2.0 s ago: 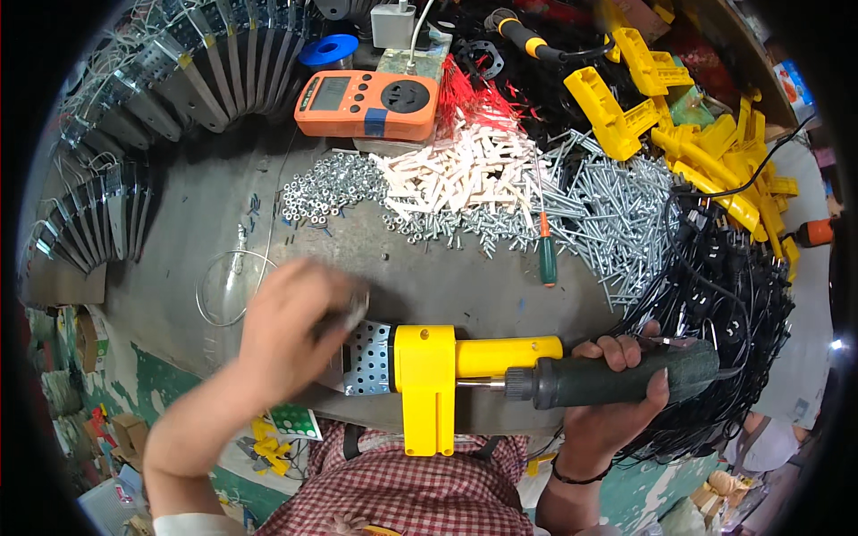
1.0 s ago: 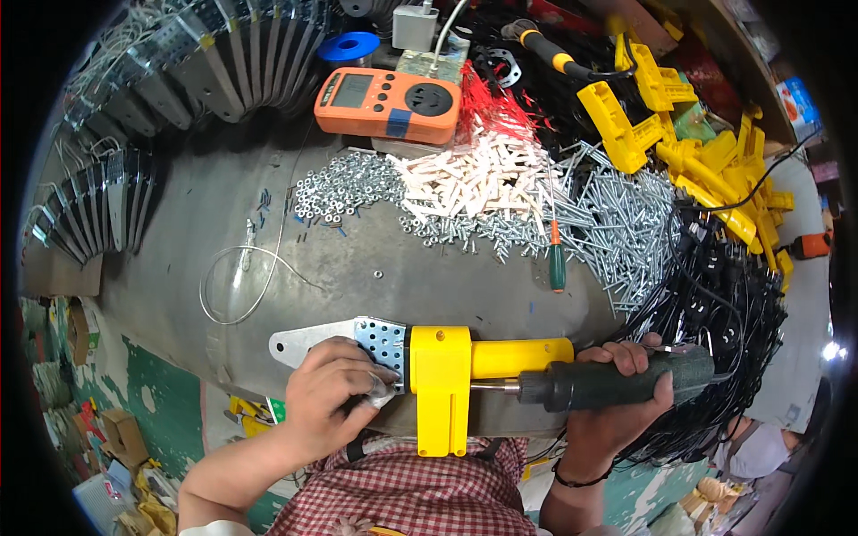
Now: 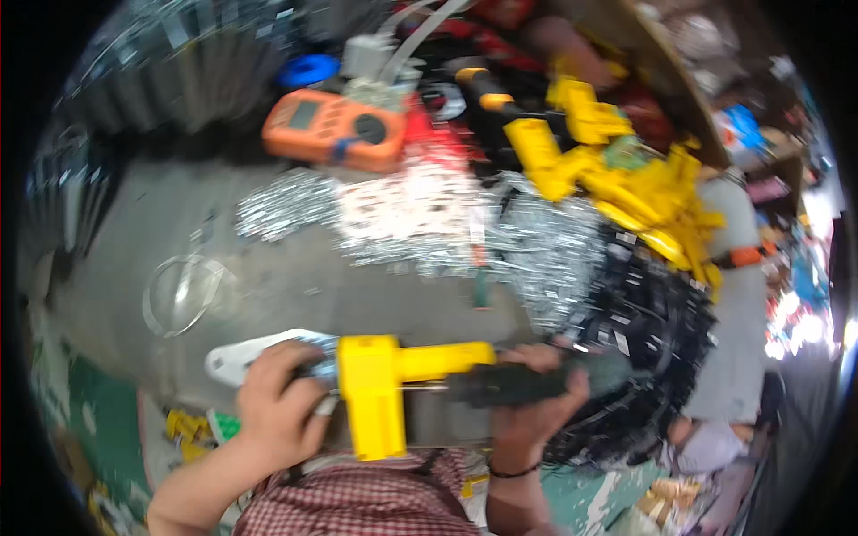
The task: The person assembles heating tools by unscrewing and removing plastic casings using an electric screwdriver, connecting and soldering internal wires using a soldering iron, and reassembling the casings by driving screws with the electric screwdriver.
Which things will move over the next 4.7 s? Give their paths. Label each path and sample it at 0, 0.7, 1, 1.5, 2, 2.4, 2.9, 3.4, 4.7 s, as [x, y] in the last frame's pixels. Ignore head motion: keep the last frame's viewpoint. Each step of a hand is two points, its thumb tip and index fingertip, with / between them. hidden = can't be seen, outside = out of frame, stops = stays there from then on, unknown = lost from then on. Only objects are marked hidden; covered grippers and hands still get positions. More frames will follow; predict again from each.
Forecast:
dark green electric screwdriver: [536, 383] [677, 259] stops
assembled yellow heating tool: [370, 370] [274, 363] [165, 294] [167, 271] [167, 271] [167, 271] [180, 266] [176, 242] hidden
left hand: [321, 401]/[319, 386] [263, 396]/[221, 302] [150, 327]/[167, 304] [143, 405]/[141, 392] [249, 454]/[247, 443] [243, 460]/[236, 444] [203, 366]/[170, 348] [212, 226]/[224, 139] [69, 264]/[58, 264]
right hand: [589, 367]/[574, 340] [599, 270]/[604, 250] [398, 230]/[403, 214] [364, 111]/[378, 100] [273, 434]/[255, 422] [246, 449]/[238, 440] [189, 207]/[190, 201] [333, 135]/[346, 89] [391, 384]/[369, 354]

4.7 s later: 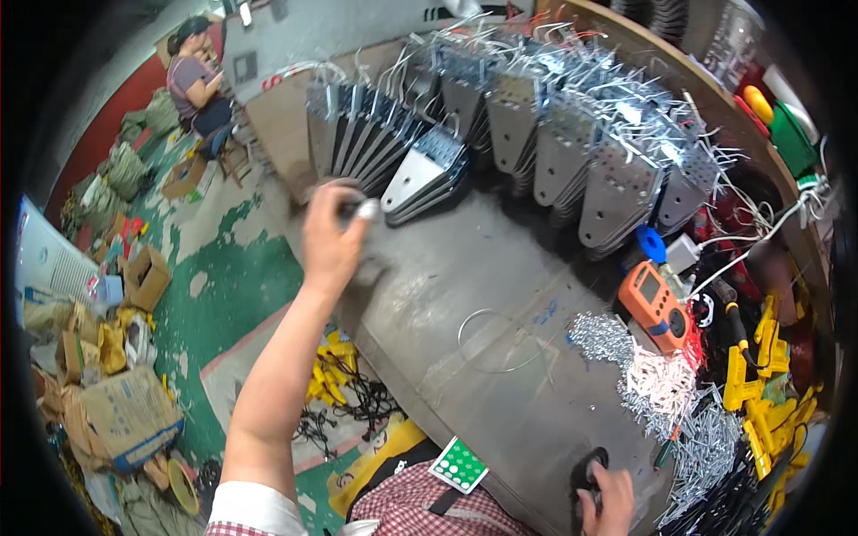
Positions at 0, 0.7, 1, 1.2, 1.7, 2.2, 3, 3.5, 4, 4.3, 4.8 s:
metal heating plate with white leads: [421, 172] [553, 421] [568, 435] [563, 436] [569, 437] [556, 450] [548, 454] [645, 476] stops
black plastic spacer ring: [590, 476] [599, 473] [598, 501] [611, 498] [605, 485] [569, 479] [572, 491] [594, 491] [621, 489] stops
yellow plastic casing half: hidden hidden hidden hidden hidden hidden hidden [679, 519] [622, 395] [626, 401] [636, 413]
left hand: [369, 212]/[354, 199] [547, 476]/[587, 434] [560, 476]/[596, 466] [560, 463]/[596, 436] [572, 468]/[594, 457] [555, 489]/[593, 456] [559, 499]/[589, 475] outside/[627, 488] [574, 416]/[562, 367] [577, 420]/[570, 377] [587, 437]/[584, 379]
right hand: [585, 490]/[594, 464] [583, 493]/[604, 475] [579, 516]/[607, 491] [592, 511]/[628, 486] [581, 490]/[633, 456] [730, 476]/[748, 459] [785, 468]/[794, 455] outside/[693, 506] [691, 450]/[692, 445] [714, 425]/[712, 424] [701, 445]/[705, 441]

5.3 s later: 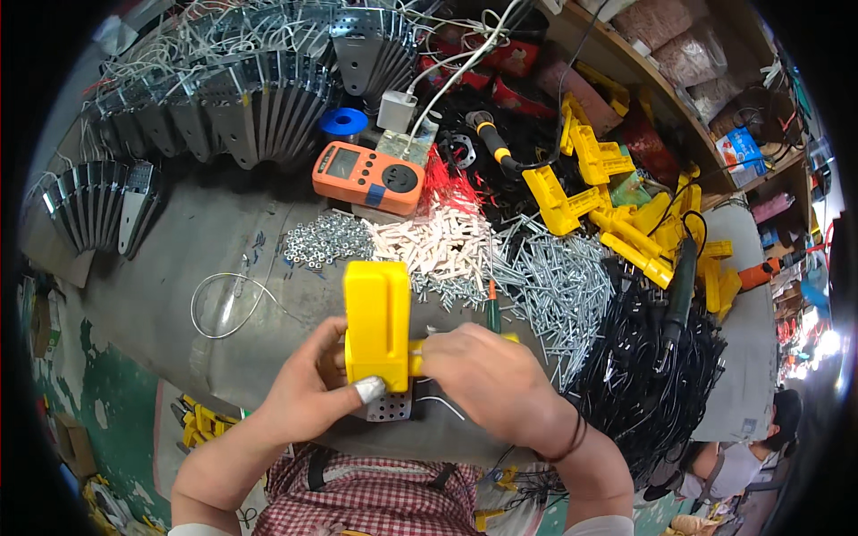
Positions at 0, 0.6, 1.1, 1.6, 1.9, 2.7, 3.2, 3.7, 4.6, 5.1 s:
dark green electric screwdriver: [681, 288] [681, 288] [681, 288] [681, 288] [686, 277] [634, 360] [569, 404] [566, 401] [558, 400] [555, 398]
metal heating plate with white leads: [382, 405] [382, 405] [327, 381] [324, 377] [319, 379] [312, 384] [303, 385] [304, 386] [347, 396] [350, 400]
black plastic spacer ring: hidden hidden hidden hidden [386, 399] [387, 412] [373, 416] [371, 416] [387, 404] [382, 406]
yellow plastic casing half: [379, 335] [400, 334] [421, 368] [440, 371] [432, 379] [425, 392] [415, 394] stops
long silver screw: [479, 304] [389, 341] [417, 354] [439, 364] [451, 369] [454, 385] [442, 392] [440, 393] hidden hidden
small silver nut: hidden hidden hidden hidden hidden hidden hidden hidden [352, 314] [375, 394]
left hand: [384, 388]/[375, 324] [409, 385]/[413, 337] [413, 419]/[413, 346] [412, 426]/[420, 359] [390, 421]/[399, 360] [384, 438]/[401, 375] [375, 441]/[395, 377] [372, 441]/[393, 377] [341, 335]/[349, 318] [357, 399]/[355, 389]
right hand: [438, 381]/[430, 363] [445, 376]/[448, 345] [493, 407]/[470, 360] [476, 413]/[473, 372] [672, 280]/[692, 264] [674, 366]/[651, 316] [622, 392]/[607, 367] [618, 392]/[605, 364] [605, 392]/[594, 362] [601, 391]/[592, 359]

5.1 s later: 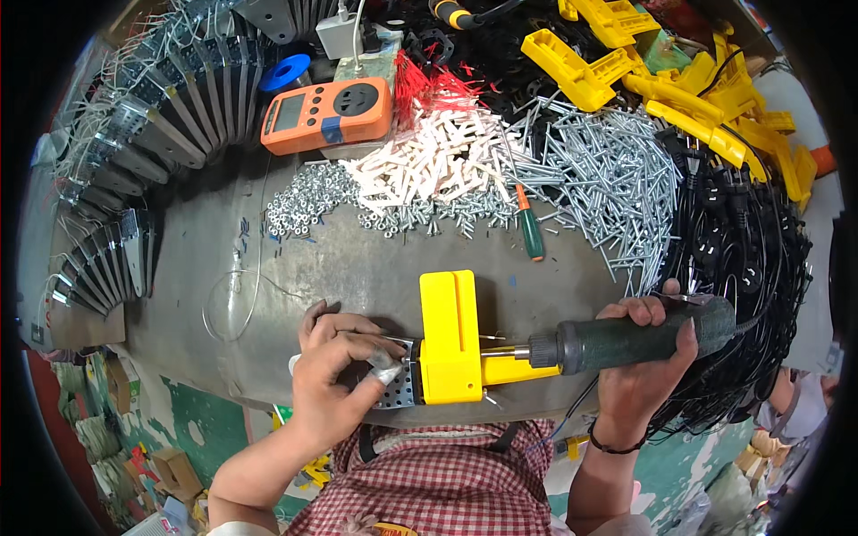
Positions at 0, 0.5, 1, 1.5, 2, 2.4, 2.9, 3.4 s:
dark green electric screwdriver: [630, 336] [633, 338] [632, 340] [632, 344] [634, 346] [634, 347] [642, 364] [633, 376]
metal heating plate with white leads: [378, 373] [381, 374] [379, 377] [382, 376] [345, 373] [337, 370] [377, 352] [365, 360]
black plastic spacer ring: [417, 373] [418, 374] [421, 374] [421, 375] [422, 376] [423, 376] [418, 350] [418, 360]
left hand: [386, 370]/[377, 361] [391, 375]/[381, 366] [392, 374]/[388, 354] [394, 371]/[392, 358] [393, 377]/[402, 359] [402, 377]/[411, 354] [415, 377]/[388, 308] [268, 254]/[264, 235]
right hand: [688, 324]/[673, 278] [697, 330]/[683, 291] [696, 325]/[680, 282] [697, 333]/[684, 289] [705, 329]/[694, 288] [708, 331]/[697, 292] [703, 350]/[693, 296] [698, 361]/[690, 305]

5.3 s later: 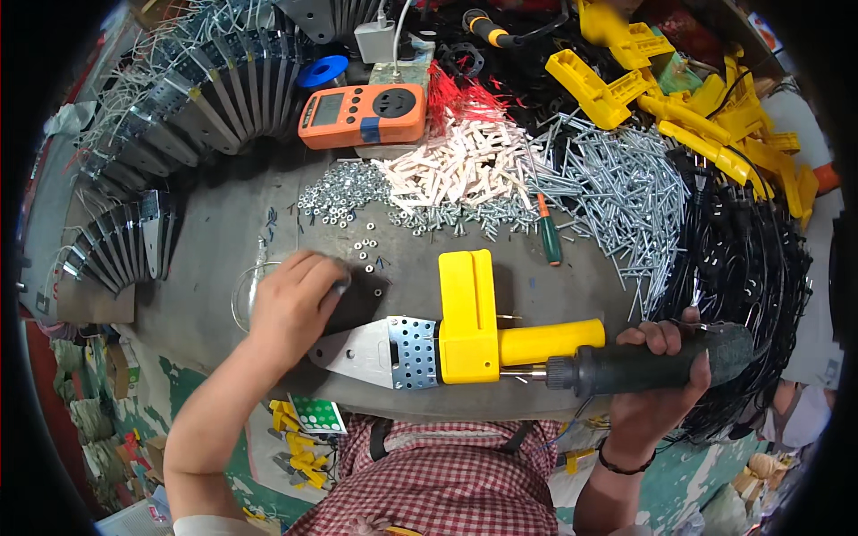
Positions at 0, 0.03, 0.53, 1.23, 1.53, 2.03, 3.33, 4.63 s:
dark green electric screwdriver: [646, 366] [646, 366] [644, 369] [645, 369] [638, 377] [639, 379] hidden [801, 236]
metal heating plate with white leads: [382, 352] [382, 352] [385, 343] [385, 343] [379, 345] [371, 344] [391, 371] [391, 371]
black plastic spacer ring: [438, 352] [438, 352] [435, 354] [436, 355] [429, 359] [432, 356] [437, 373] [437, 373]
yellow plastic casing half: [471, 335] [471, 335] [469, 338] [468, 338] [462, 344] [463, 341] [480, 382] [480, 382]
small silver nut: [345, 283] [354, 289] [426, 382] [429, 382] hidden hidden hidden hidden
black power cord: hidden hidden hidden hidden hidden hidden [779, 299] [613, 302]
left hand: [333, 301]/[345, 283] [338, 306]/[347, 290] [410, 390]/[403, 383] [415, 393]/[409, 385] [407, 390]/[403, 373] [414, 401]/[419, 382] [574, 446]/[619, 376] [449, 321]/[452, 296]
right hand: [709, 358]/[694, 306] [709, 358]/[694, 306] [702, 361]/[693, 318] [702, 360]/[692, 316] [710, 367]/[699, 324] [703, 370]/[695, 332] [800, 252]/[803, 224] [517, 343]/[511, 332]

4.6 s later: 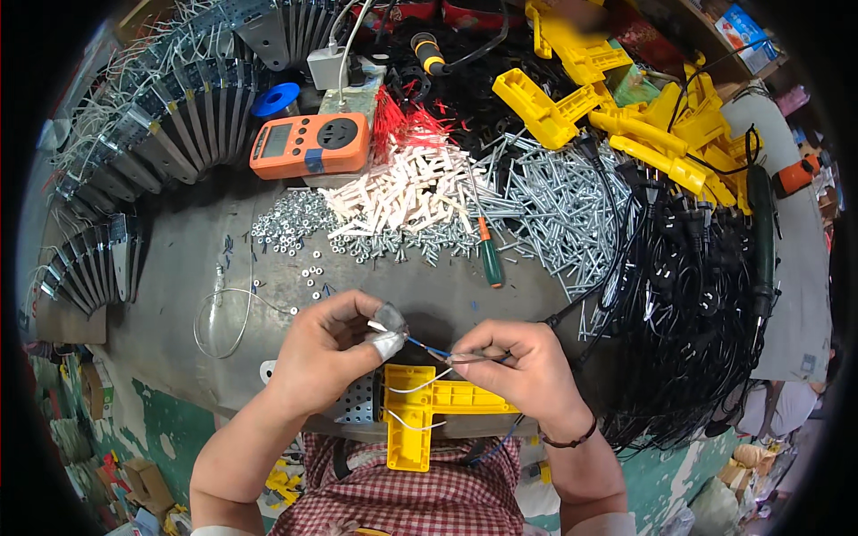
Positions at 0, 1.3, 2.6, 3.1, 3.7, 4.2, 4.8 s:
black power cord: [554, 322] [594, 339] [564, 339] [560, 332] [571, 329] stops
white insulating sleeve: [381, 328] [471, 361] [439, 383] [424, 349] [461, 318] [470, 302] [486, 297]
white insulating sleeve: hidden [400, 291] hidden hidden [466, 315] [477, 299] [491, 294]
bunch of short red wires: [406, 125] [406, 125] [406, 125] [406, 125] [415, 126] [365, 222] [357, 244]
left hand: [391, 345]/[392, 321] [413, 308]/[411, 286] [415, 365]/[406, 349] [376, 358]/[401, 337] [382, 130]/[396, 120] [331, 223]/[366, 172] [313, 275]/[324, 254]
right hand: [457, 364]/[452, 354] [482, 332]/[474, 333] [455, 364]/[459, 359] [431, 359]/[438, 345] [463, 324]/[462, 329] [471, 308]/[463, 305] [480, 301]/[475, 301]

